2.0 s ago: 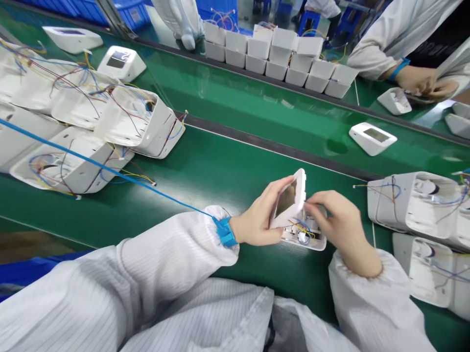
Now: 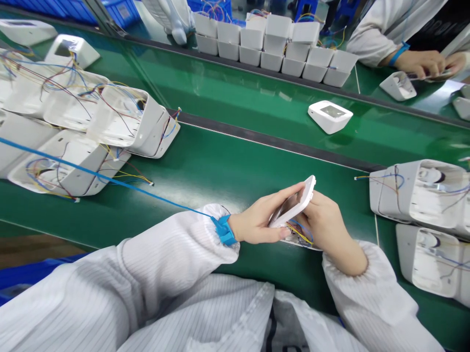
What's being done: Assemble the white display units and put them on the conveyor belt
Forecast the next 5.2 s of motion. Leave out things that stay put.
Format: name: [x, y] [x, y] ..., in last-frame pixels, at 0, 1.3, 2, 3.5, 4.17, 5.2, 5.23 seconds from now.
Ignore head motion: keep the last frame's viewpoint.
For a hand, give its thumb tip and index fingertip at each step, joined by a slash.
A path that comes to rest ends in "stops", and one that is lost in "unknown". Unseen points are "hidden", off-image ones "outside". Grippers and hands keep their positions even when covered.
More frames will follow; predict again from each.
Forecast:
white display front panel: [293, 203] [287, 202] [305, 213] [300, 218] [284, 224] [291, 213] [292, 212]
white base housing with wires: [300, 234] [300, 234] [311, 240] [301, 224] [290, 203] [294, 191] [294, 191]
left hand: [292, 241]/[309, 185] [291, 241]/[304, 183] [295, 249]/[310, 192] [298, 241]/[306, 199] [293, 208]/[289, 205] [286, 194]/[289, 196] [286, 194]/[290, 196]
right hand: [292, 206]/[293, 212] [306, 222]/[297, 224] [304, 211]/[300, 212] [305, 190]/[306, 179] [314, 194]/[310, 180] [305, 193]/[306, 181] [305, 193]/[306, 181]

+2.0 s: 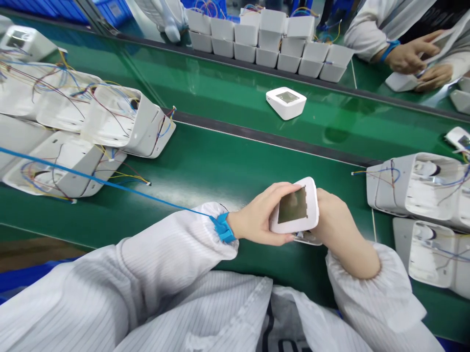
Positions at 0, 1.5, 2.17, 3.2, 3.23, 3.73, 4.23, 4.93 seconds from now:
white display front panel: [295, 206] [290, 211] [271, 217] [280, 206] [281, 205] [280, 181] [267, 200] [273, 187]
white base housing with wires: [307, 235] [295, 219] [282, 198] [286, 186] [286, 186] [283, 179] [272, 192] [276, 180]
left hand: [292, 244]/[305, 188] [296, 237]/[302, 195] [289, 204]/[286, 202] [282, 190]/[286, 192] [283, 191]/[287, 193] [264, 171]/[274, 169] [293, 218]/[286, 170] [292, 209]/[280, 161]
right hand: [301, 207]/[297, 208] [302, 186]/[302, 175] [310, 190]/[306, 176] [301, 189]/[302, 177] [302, 189]/[303, 177] [304, 195]/[296, 178] [288, 207]/[288, 186] [296, 197]/[298, 177]

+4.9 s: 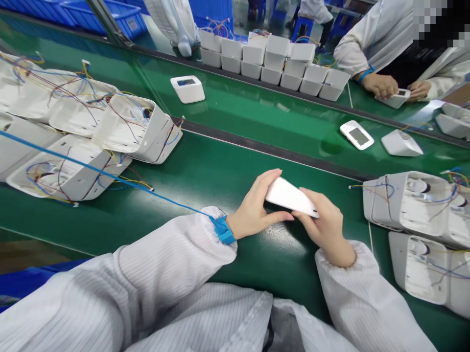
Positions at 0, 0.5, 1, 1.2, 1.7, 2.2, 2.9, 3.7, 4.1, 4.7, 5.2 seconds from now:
white display front panel: [290, 203] [313, 157] [282, 96] stops
white base housing with wires: [291, 196] [311, 162] [281, 105] stops
white display front panel: [356, 135] [356, 135] [356, 135] [356, 135] [350, 109] [263, 164] [281, 178] [255, 166] [284, 192] [289, 202] [288, 200]
white base housing with wires: [401, 144] [401, 144] [401, 144] [401, 144] [401, 144] [401, 144] [350, 126] [298, 197] [302, 229] stops
left hand: [294, 220]/[284, 174] [289, 208]/[294, 193] [288, 210]/[293, 201] [287, 210]/[292, 202] [286, 206]/[291, 201] [266, 178]/[270, 164] [270, 184]/[288, 185] [247, 173]/[258, 157] [274, 203]/[289, 185] [288, 223]/[299, 199] [287, 224]/[295, 194]
right hand: [298, 208]/[300, 189] [332, 159]/[319, 171] [297, 147]/[296, 143] [311, 141]/[324, 128] [336, 133]/[334, 134] [270, 174]/[274, 185] [331, 140]/[345, 129] [318, 200]/[319, 208] [312, 204]/[307, 202] [306, 225]/[304, 233] [310, 210]/[309, 204]

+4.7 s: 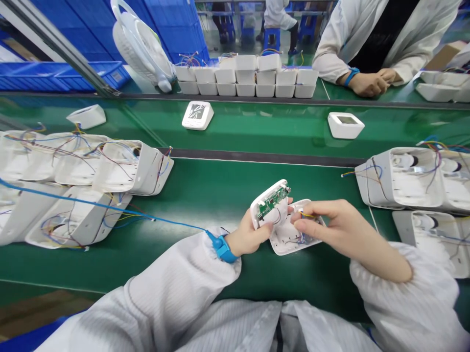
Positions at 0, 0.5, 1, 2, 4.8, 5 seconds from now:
white display front panel: [270, 206] [271, 204] [275, 209] [272, 208] [285, 211] [284, 212]
left hand: [279, 226]/[287, 199] [278, 227]/[283, 196] [280, 230]/[288, 202] [278, 225]/[288, 206] [295, 249]/[285, 190] [289, 246]/[283, 188]
right hand: [294, 224]/[296, 232] [300, 208]/[299, 202] [297, 209]/[297, 211] [299, 207]/[296, 208] [292, 229]/[275, 230] [294, 219]/[286, 197]

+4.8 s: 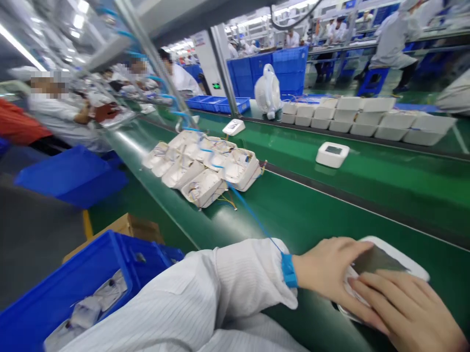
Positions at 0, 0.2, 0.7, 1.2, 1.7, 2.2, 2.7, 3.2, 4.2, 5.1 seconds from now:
white display front panel: [383, 271] [381, 272] [368, 257] [369, 266] [370, 267] [369, 267] [370, 266] [376, 269] [376, 266] [373, 265]
left hand: [380, 327]/[378, 243] [370, 317]/[383, 242] [368, 303]/[377, 243] [370, 321]/[383, 250] [366, 323]/[381, 250] [366, 322]/[380, 251] [368, 319]/[384, 251] [375, 316]/[390, 257] [375, 317]/[386, 251] [371, 313]/[385, 252]
right hand: [375, 297]/[351, 284] [386, 287]/[383, 254] [386, 282]/[382, 288] [370, 272]/[372, 281] [368, 273]/[370, 284] [369, 273]/[371, 284] [373, 275]/[370, 285] [374, 278]/[369, 286] [397, 289]/[394, 287] [387, 325]/[391, 341]

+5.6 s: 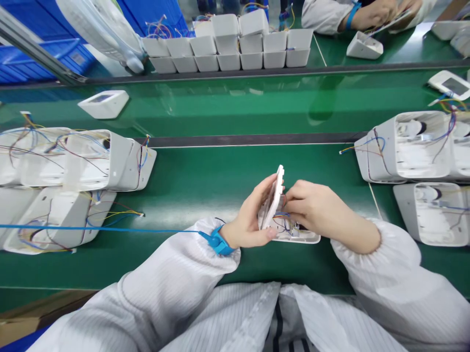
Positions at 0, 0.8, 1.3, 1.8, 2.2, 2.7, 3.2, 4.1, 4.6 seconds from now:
white display front panel: [273, 198] [297, 224] [295, 223] [283, 202] [278, 208] [282, 216] [289, 218] [278, 192] [271, 207]
white base housing with wires: [294, 226] [299, 232] [297, 230] [282, 191] [276, 188] [278, 197] [284, 198] [278, 181] [270, 198]
left hand: [279, 238]/[277, 179] [283, 246]/[308, 208] [296, 255]/[299, 195] [281, 218]/[283, 186] [266, 194]/[268, 183] [275, 204]/[280, 191] [277, 207]/[282, 193] [261, 191]/[251, 162] [275, 206]/[261, 182]
right hand: [284, 212]/[286, 217] [299, 205]/[290, 210] [284, 189]/[281, 182] [283, 179]/[284, 166] [280, 192]/[281, 169] [283, 188]/[286, 179] [286, 191]/[288, 180] [278, 202]/[285, 175] [280, 209]/[272, 185]

